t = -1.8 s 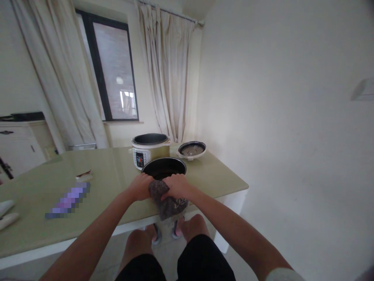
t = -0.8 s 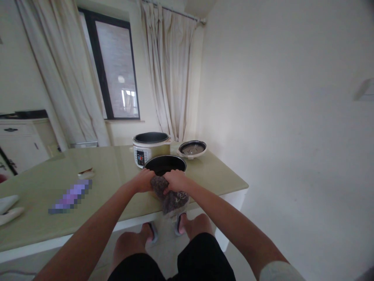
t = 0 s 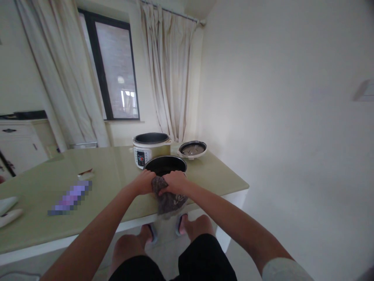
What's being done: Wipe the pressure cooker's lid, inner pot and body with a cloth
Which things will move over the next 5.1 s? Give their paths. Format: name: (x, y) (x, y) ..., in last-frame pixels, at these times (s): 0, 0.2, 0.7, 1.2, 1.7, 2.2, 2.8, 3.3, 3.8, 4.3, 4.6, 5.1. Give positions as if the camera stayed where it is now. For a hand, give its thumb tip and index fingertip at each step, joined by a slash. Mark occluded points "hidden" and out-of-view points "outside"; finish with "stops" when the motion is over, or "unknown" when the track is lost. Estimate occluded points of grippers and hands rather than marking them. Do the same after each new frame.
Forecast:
gray patterned cloth: (169, 199) (171, 197) (177, 195) (180, 192) (183, 188) (175, 198) (170, 197) (177, 196) (179, 192) (170, 195) (174, 192) (167, 194)
left hand: (156, 189)/(154, 185) (158, 189)/(154, 186) (161, 191)/(155, 187) (161, 190)/(156, 185) (154, 190)/(153, 181) (158, 190)/(159, 185) (154, 187)/(159, 184) (156, 192)/(157, 185) (152, 192)/(151, 185) (158, 187)/(162, 183) (164, 191)/(170, 162) (173, 184)/(169, 175)
right hand: (159, 196)/(167, 182) (165, 194)/(170, 182) (169, 194)/(172, 182) (175, 188)/(177, 179) (180, 184)/(179, 175) (167, 197)/(170, 183) (161, 195)/(167, 183) (177, 191)/(176, 182) (182, 186)/(181, 178) (165, 194)/(170, 180) (179, 166)/(180, 171) (177, 171)/(178, 173)

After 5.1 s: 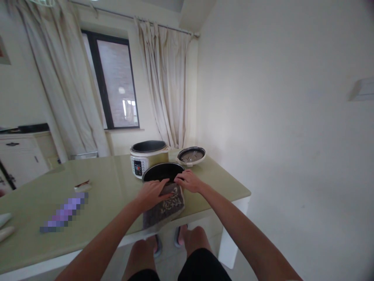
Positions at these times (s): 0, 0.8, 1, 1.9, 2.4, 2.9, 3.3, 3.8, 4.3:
gray patterned cloth: (164, 205) (150, 211) (158, 213) (153, 212) (151, 213) (148, 211) (158, 214) (154, 213) (165, 167)
black-lined inner pot: (164, 181) (164, 185) (162, 182) (166, 186) (165, 187) (163, 186) (161, 184) (165, 187) (165, 192)
left hand: (169, 194)/(166, 184) (159, 200)/(152, 196) (166, 193)/(163, 193) (163, 199)/(156, 196) (160, 199)/(155, 195) (157, 198)/(152, 195) (167, 197)/(163, 194) (161, 201)/(155, 197) (149, 149)/(154, 156)
right hand: (173, 180)/(175, 182) (170, 179)/(175, 185) (160, 188)/(167, 188) (174, 176)/(175, 182) (176, 177)/(176, 184) (174, 173)/(173, 180) (160, 187)/(164, 188) (173, 179)/(174, 184) (176, 177)/(173, 177)

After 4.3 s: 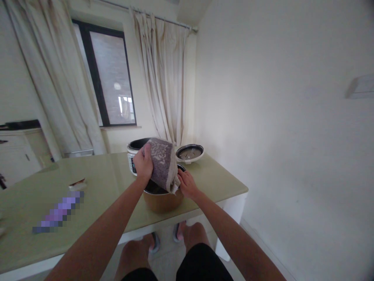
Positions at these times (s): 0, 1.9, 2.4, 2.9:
gray patterned cloth: (163, 164) (164, 193) (169, 172) hidden
black-lined inner pot: (164, 190) (165, 181) (168, 181) (169, 182)
left hand: (146, 146)/(152, 154) (156, 172)/(150, 186) (160, 174)/(151, 187) (159, 171)/(151, 184)
right hand: (174, 175)/(171, 174) (168, 197)/(161, 197) (158, 184)/(157, 186) unknown

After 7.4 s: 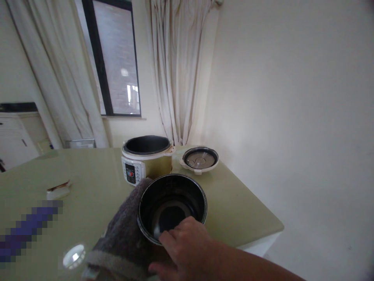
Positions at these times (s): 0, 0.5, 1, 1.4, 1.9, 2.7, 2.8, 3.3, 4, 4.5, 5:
gray patterned cloth: hidden hidden (146, 214) (138, 221) (168, 233) (167, 235) (164, 236) (161, 239) (156, 239) (151, 236) (153, 225)
black-lined inner pot: (172, 212) (172, 206) (172, 203) (172, 202) (176, 202) (177, 200) (177, 200) (170, 198) (169, 201) (170, 196) (175, 191)
right hand: (149, 273)/(167, 244) (155, 241)/(170, 235) (160, 229)/(170, 230) (172, 228)/(185, 223) (173, 222)/(181, 226) (164, 228)/(177, 226) (168, 234)/(180, 228) (169, 211)/(177, 218) (171, 207)/(180, 216) (160, 219)/(176, 213) (173, 213)/(186, 210)

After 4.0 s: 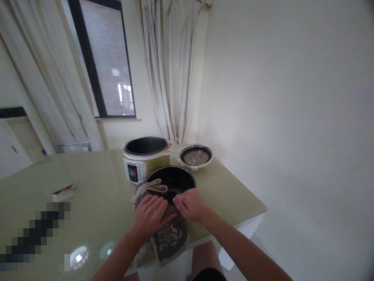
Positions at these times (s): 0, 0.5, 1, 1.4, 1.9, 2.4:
gray patterned cloth: (162, 225) (157, 223) (158, 214) (164, 213) (159, 227) (154, 216)
black-lined inner pot: (171, 194) (171, 190) (175, 186) (174, 186) (168, 191) (172, 191)
left hand: (174, 210)/(166, 210) (170, 207)/(162, 206) (167, 205)/(161, 201) (176, 209)/(173, 203) (170, 209)/(171, 204) (170, 214)/(164, 206)
right hand: (173, 199)/(180, 206) (164, 209)/(177, 204) (174, 203)/(186, 201) (175, 215)/(180, 209) (163, 213)/(172, 211) (178, 198)/(183, 208)

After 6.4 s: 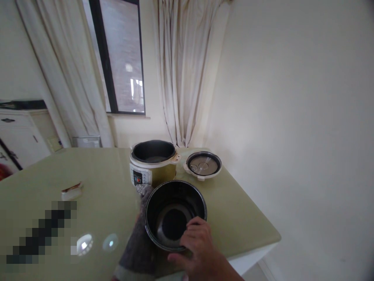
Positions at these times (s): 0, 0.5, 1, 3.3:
gray patterned cloth: hidden hidden (152, 211) (200, 228)
black-lined inner pot: (176, 217) (177, 220) (175, 208) (168, 207)
right hand: (168, 264)/(184, 255) (169, 264)/(187, 253) (152, 260)/(165, 238) (200, 220)/(199, 211)

